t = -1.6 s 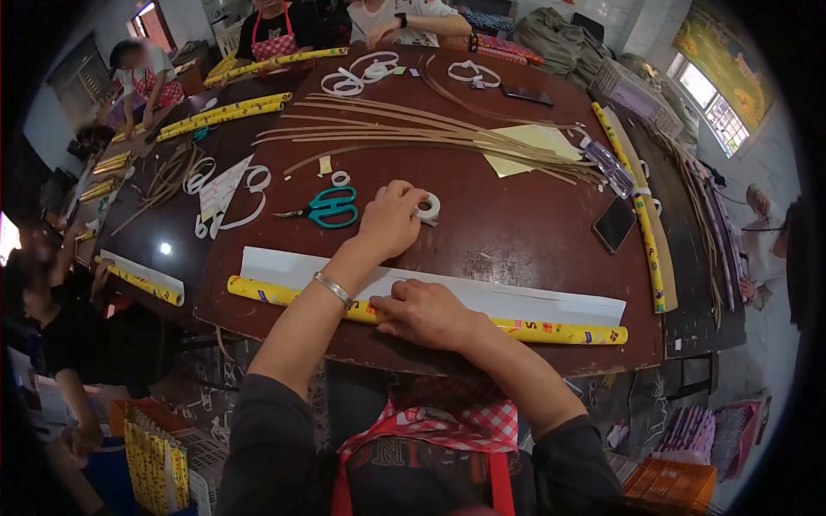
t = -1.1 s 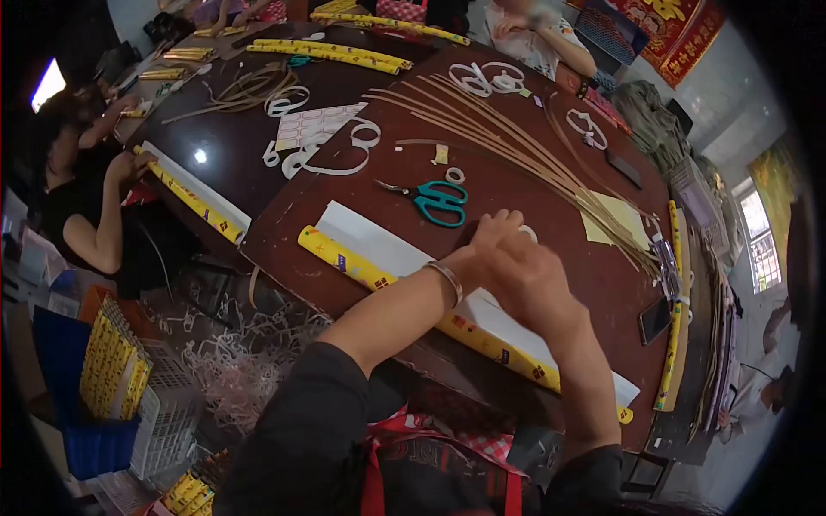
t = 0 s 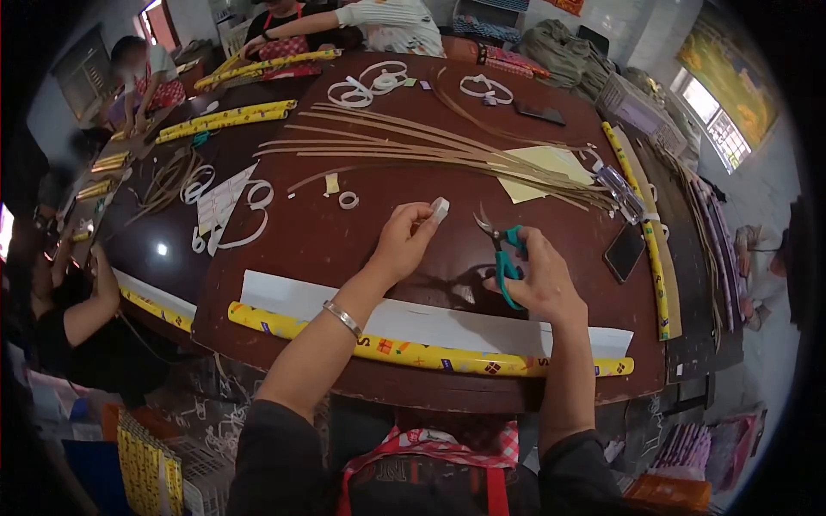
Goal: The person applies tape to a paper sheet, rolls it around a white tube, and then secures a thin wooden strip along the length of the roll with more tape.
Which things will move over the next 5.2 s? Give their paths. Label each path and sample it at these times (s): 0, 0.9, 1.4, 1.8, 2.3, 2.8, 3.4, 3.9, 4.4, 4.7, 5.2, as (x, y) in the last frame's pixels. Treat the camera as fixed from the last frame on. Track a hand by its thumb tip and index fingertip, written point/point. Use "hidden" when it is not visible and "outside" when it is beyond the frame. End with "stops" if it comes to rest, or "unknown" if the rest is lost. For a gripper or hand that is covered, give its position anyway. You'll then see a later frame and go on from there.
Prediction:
white tape roll: (439, 210) (449, 221) stops
teal-handled scissors: (503, 254) (491, 261) (490, 262) (491, 262) (490, 262) (504, 253) (486, 265) (487, 264) (486, 263) (486, 263) (492, 260)
left hand: (434, 222)/(434, 218) (444, 238)/(441, 228) (445, 240)/(443, 230) (446, 239)/(445, 230) (445, 240)/(444, 231) (439, 234)/(435, 227) (444, 231)/(439, 225) stops
right hand: (491, 282)/(519, 237) (489, 290)/(507, 251) (489, 289)/(506, 254) (489, 285)/(505, 259) (490, 285)/(506, 260) (511, 266)/(526, 249) (481, 294)/(504, 260) (478, 292)/(504, 262) (479, 292)/(505, 263) (482, 290)/(503, 261) (484, 283)/(510, 253)

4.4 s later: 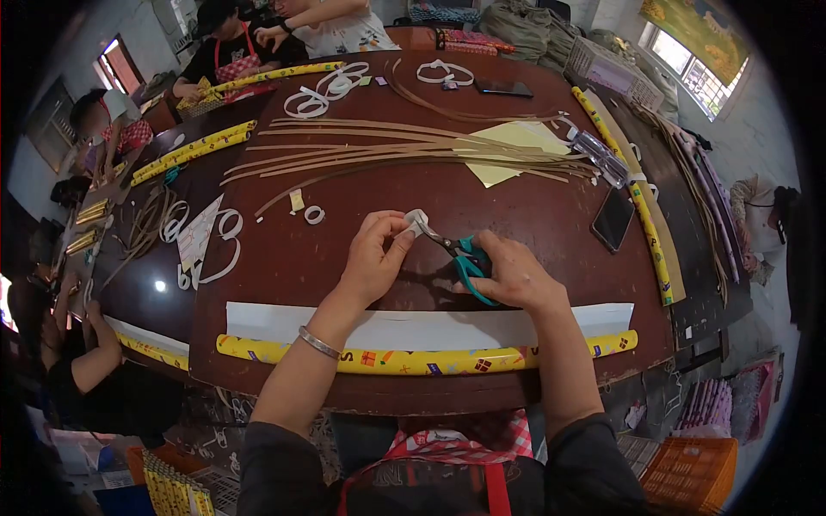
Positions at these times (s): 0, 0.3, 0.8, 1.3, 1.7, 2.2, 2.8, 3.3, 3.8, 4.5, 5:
white tape roll: (417, 221) (417, 220) (415, 221) (416, 221) (416, 220) (416, 222) (387, 222) stops
teal-handled scissors: (463, 257) (464, 256) (469, 252) (463, 259) (463, 258) (466, 255) (484, 235) (477, 242) stops
yellow wrapping paper roll: (427, 355) (427, 355) (427, 355) (427, 355) (427, 355) (427, 355) (427, 355) (427, 355) (424, 338) (436, 333) (433, 343)
left hand: (412, 234)/(408, 228) (412, 234)/(409, 228) (411, 232)/(407, 226) (412, 234)/(407, 228) (412, 234)/(408, 229) (412, 234)/(408, 227) (398, 241)/(383, 227) (402, 239)/(389, 220) (354, 197)/(348, 191) (427, 374)/(418, 323) (401, 379)/(396, 348)
right hand: (456, 290)/(481, 255) (460, 287)/(479, 252) (461, 279)/(485, 243) (454, 290)/(477, 252) (451, 288)/(479, 253) (458, 281)/(480, 250) (486, 259)/(492, 238) (489, 262)/(487, 241) (484, 370)/(484, 345) (479, 369)/(483, 346) (531, 372)/(546, 341)

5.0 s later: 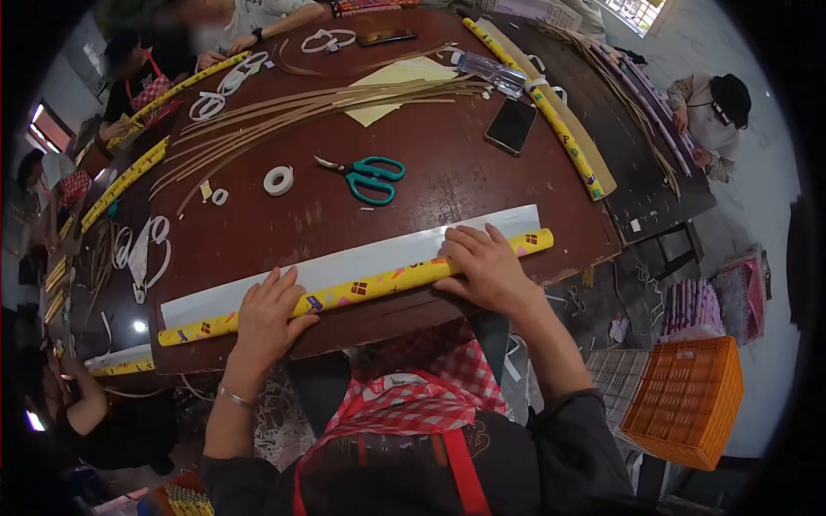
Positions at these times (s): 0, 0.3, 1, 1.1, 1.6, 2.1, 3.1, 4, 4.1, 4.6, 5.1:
yellow wrapping paper roll: (356, 286) (349, 302) (353, 299) (356, 296) (359, 294) (361, 294) (358, 300) stops
left hand: (313, 320)/(299, 290) (291, 339)/(276, 313) (450, 301)/(446, 256) (450, 301)/(447, 256) (449, 302)/(448, 256) (461, 295)/(457, 252) (499, 240)/(501, 227) (516, 220)/(514, 214) stops
right hand: (441, 288)/(448, 252) (461, 290)/(470, 252) (460, 291)/(470, 255) (467, 290)/(478, 252) (475, 291)/(488, 250) (480, 281)/(501, 244) (489, 281)/(511, 241) (490, 278)/(513, 238) (489, 278)/(512, 238) (488, 280)/(512, 243) (487, 281)/(512, 245)

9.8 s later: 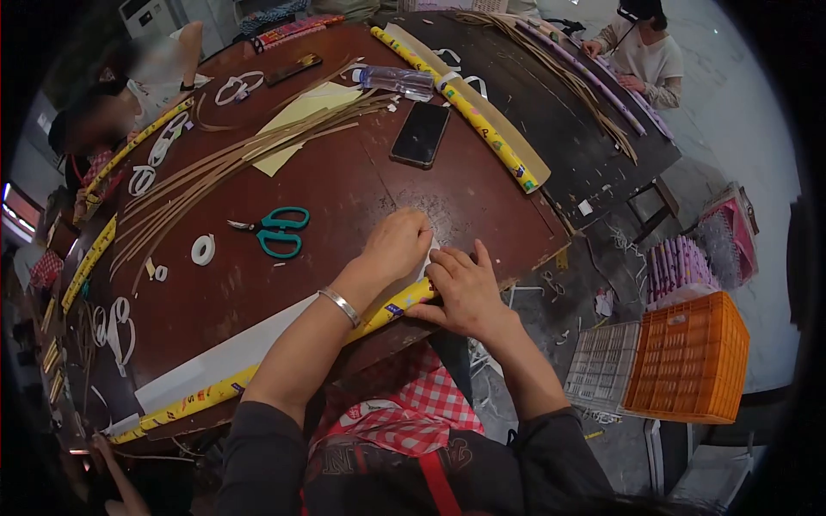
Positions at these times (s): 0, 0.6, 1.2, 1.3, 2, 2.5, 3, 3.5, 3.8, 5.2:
white tape backing strip: hidden (243, 323) (165, 385) (161, 384) (156, 389) stops
thin brown wooden strip: (191, 203) (191, 203) (191, 203) (191, 203) (191, 203) (191, 203) (236, 171) (257, 245) (269, 339) (297, 318)
left hand: (428, 233)/(419, 233) (197, 328)/(193, 332) (129, 406)/(131, 412) (131, 405)/(133, 412) (122, 403)/(123, 402) (249, 170)/(245, 166) (282, 145)/(276, 146) (254, 242)/(252, 237) (274, 342)/(272, 338) (335, 307)/(335, 307)
right hand: (410, 314)/(431, 268) (413, 313)/(431, 271) (423, 303)/(433, 266) (425, 302)/(434, 266) (422, 304)/(432, 265) (417, 311)/(432, 266) (416, 314)/(431, 269) (413, 314)/(429, 268) (413, 313)/(429, 268) (441, 280)/(452, 255)

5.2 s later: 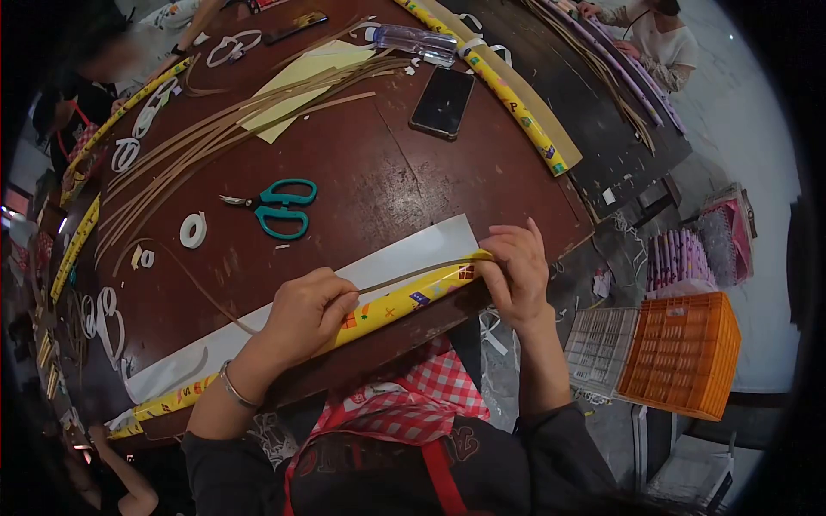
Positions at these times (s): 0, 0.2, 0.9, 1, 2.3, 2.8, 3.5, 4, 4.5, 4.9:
left hand: (352, 298)/(351, 297) (350, 297)/(349, 296) (340, 284)/(340, 281) (339, 283)/(339, 279) (336, 282)/(332, 279) stops
right hand: (471, 269)/(486, 243) (477, 258)/(480, 253) (484, 239)/(487, 238) (483, 236)/(486, 235) (474, 223)/(479, 224) (473, 223)/(480, 222) (471, 224)/(479, 225) (470, 223)/(479, 219) (470, 226)/(477, 222) (403, 289)/(410, 270)

